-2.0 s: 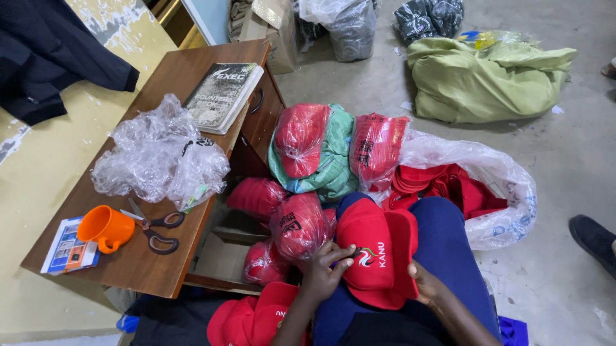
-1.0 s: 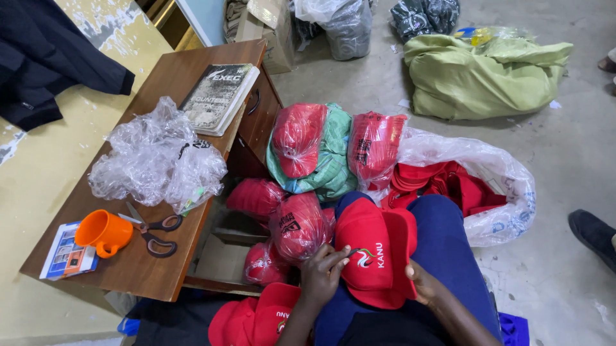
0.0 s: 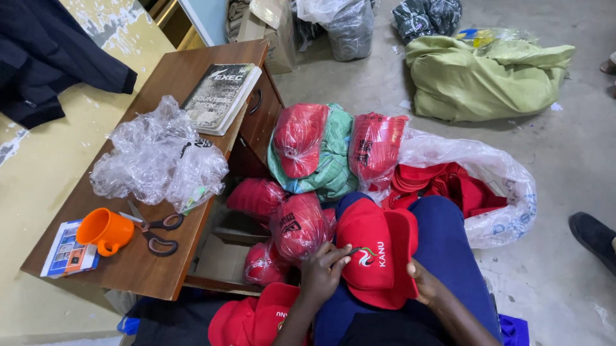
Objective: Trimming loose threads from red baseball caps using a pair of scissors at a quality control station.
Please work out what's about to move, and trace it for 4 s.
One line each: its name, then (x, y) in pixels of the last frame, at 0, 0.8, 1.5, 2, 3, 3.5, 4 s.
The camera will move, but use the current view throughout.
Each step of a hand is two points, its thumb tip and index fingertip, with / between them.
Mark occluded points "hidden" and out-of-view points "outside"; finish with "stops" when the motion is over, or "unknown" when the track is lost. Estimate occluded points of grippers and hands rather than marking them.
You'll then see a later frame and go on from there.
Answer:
red KANU baseball cap: (376, 252) (379, 252) (376, 251) (377, 251) (378, 249) (343, 254) (290, 313)
red KANU baseball cap: hidden hidden hidden hidden hidden (395, 229) (377, 249)
small thread snips: (347, 253) (357, 259) (360, 257) (360, 258) (350, 260) (276, 249) hidden
left hand: (348, 257)/(350, 245) (357, 265)/(362, 254) (359, 260)/(364, 254) (357, 261)/(365, 253) (357, 256)/(363, 245) (288, 242)/(293, 232) (299, 271)/(313, 259)
right hand: (410, 265)/(376, 245) (400, 261)/(372, 243) (398, 261)/(375, 242) (398, 263)/(377, 240) (401, 250)/(374, 245) (392, 306)/(370, 273) (386, 301)/(377, 283)

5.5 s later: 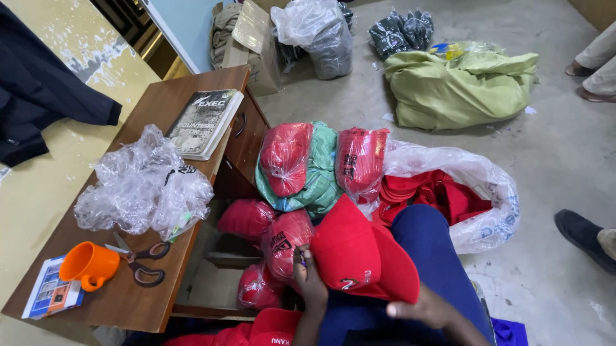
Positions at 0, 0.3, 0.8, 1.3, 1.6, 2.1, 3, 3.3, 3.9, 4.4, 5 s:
red KANU baseball cap: (358, 250) (369, 246) (367, 241) (365, 256) (369, 251) (381, 253) (368, 256) (365, 240) (360, 254) stops
small thread snips: (303, 259) (313, 253) (339, 262) hidden hidden hidden (331, 272) (338, 257) (355, 264) stops
left hand: (305, 253)/(313, 249) (316, 246)/(317, 232) (353, 269)/(353, 253) (334, 265)/(339, 267) (325, 264)/(330, 264) (328, 262)/(333, 262) (344, 269)/(346, 265) (346, 260)/(351, 240) (358, 268)/(355, 250) (352, 272)/(353, 258) (352, 272)/(356, 258)
right hand: (389, 309)/(378, 272) (397, 290)/(396, 249) (355, 305)/(364, 247) (362, 266)/(370, 258) (408, 232)/(412, 228) (424, 231)/(444, 207) (333, 316)/(339, 257) (370, 289)/(377, 237) (378, 269)/(362, 249) (383, 273)/(370, 258) (385, 275)/(369, 254)

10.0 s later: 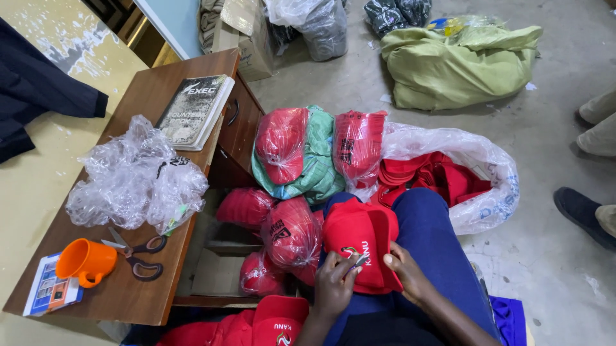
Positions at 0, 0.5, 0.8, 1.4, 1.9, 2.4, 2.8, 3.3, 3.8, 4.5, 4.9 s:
small thread snips: (359, 260) (360, 260) (359, 259) (363, 268) (364, 264) (351, 261) (350, 260) (352, 259) (355, 256) (350, 260) (336, 259)
left hand: (358, 267)/(358, 254) (360, 267)/(360, 254) (360, 266)/(359, 253) (363, 275)/(362, 259) (361, 271)/(363, 259) (349, 267)/(352, 252) (350, 265)/(352, 254) (350, 262)/(355, 256) (350, 264)/(354, 253) (350, 265)/(351, 252) (340, 262)/(340, 247)
right hand: (385, 257)/(370, 244) (386, 256)/(369, 244) (384, 255)/(369, 245) (386, 244)/(367, 239) (387, 247)/(367, 242) (388, 253)/(369, 230) (386, 255)/(370, 235) (385, 254)/(369, 235) (381, 257)/(369, 234) (381, 262)/(366, 234) (383, 259)/(364, 233)

